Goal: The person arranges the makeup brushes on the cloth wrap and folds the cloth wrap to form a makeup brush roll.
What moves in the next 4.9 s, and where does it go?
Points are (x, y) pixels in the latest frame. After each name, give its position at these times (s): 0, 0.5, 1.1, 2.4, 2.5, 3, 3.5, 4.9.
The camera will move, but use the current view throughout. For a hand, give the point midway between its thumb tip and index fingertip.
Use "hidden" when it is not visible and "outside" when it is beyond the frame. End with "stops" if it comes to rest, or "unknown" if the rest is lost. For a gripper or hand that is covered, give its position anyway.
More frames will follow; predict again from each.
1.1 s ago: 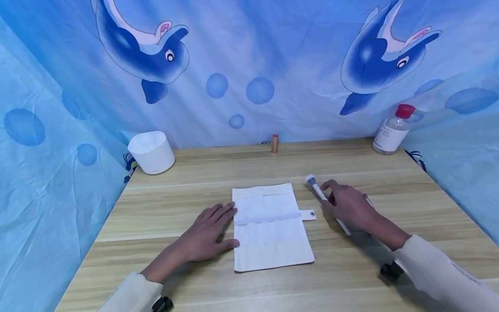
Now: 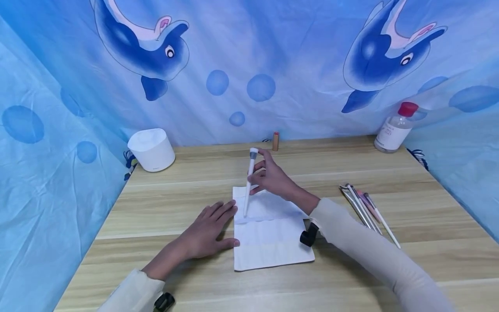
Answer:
white brush with round gray head: (249, 183) (244, 205) (241, 222) stops
wide flat silver brush: (356, 208) (356, 208) (356, 208) (356, 208) (344, 212) (345, 210) (296, 190) (256, 228)
right hand: (247, 164) (238, 185) (238, 201) (339, 194) (338, 194) (332, 191) (289, 165) (255, 209)

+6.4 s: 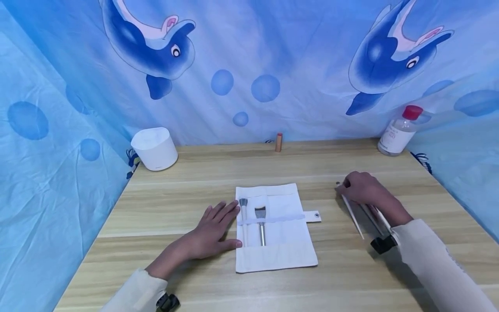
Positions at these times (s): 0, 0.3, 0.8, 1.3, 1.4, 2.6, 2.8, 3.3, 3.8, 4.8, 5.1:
thin white brush with small tip: (351, 211) (323, 193) (282, 186) (274, 192) (272, 201) (273, 223) stops
thin beige brush with black tip: (364, 210) (364, 210) (364, 210) (364, 210) (364, 210) (364, 210) (367, 209) (325, 186) (284, 187) (284, 225) (284, 225)
right hand: (343, 193) (311, 172) (279, 165) (271, 169) (268, 179) (353, 190) (351, 192) (317, 161) (285, 164) (298, 190) (343, 184)

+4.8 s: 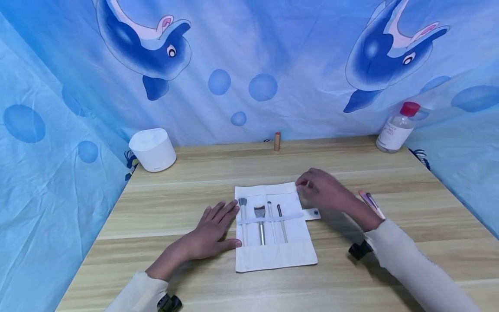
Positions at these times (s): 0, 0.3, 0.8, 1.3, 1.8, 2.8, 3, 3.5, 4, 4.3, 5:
small pink brush: (368, 202) (368, 202) (372, 208) (352, 197) (301, 188) (300, 223) stops
long white brush with brown tip: (378, 209) (378, 209) (378, 209) (378, 209) (378, 209) (378, 209) (378, 209) (392, 224) (338, 185) (303, 181) (291, 218)
right hand: (296, 189) (341, 182) (364, 200) (344, 187) (296, 175) (307, 198) (342, 191) (368, 203) (327, 163) (301, 160) (286, 201)

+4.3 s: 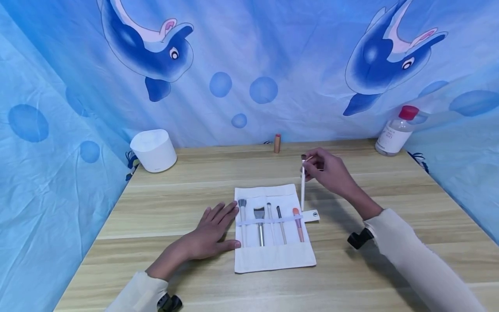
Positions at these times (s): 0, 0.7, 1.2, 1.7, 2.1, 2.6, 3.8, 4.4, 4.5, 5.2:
white cloth brush wrap: (273, 228) (273, 228) (273, 228) (273, 228) (273, 228) (278, 226) (304, 223) stops
long white brush with brown tip: (302, 183) (290, 219) (313, 212) stops
right hand: (301, 162) (285, 202) (299, 179) (335, 180) (315, 207) (305, 216) (335, 252) (327, 256) (327, 255) (323, 253)

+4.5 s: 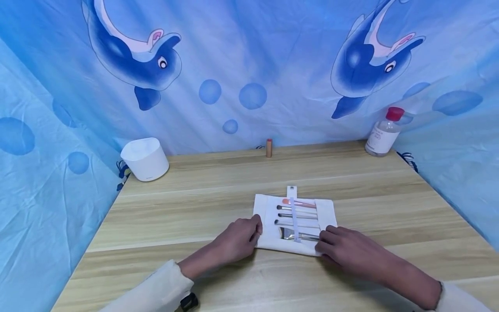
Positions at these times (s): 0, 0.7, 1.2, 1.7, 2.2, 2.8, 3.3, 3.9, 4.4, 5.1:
white cloth brush wrap: (294, 225) (294, 225) (291, 224) (291, 222) (291, 221) (287, 222) (287, 221) (285, 215) (285, 215) (287, 223)
left hand: (254, 236) (268, 248) (263, 239) (271, 236) (270, 231) (262, 228) (264, 227) (264, 218) (268, 214) (272, 230)
right hand: (318, 258) (314, 256) (311, 245) (310, 237) (310, 230) (306, 228) (307, 224) (301, 216) (299, 222) (289, 217)

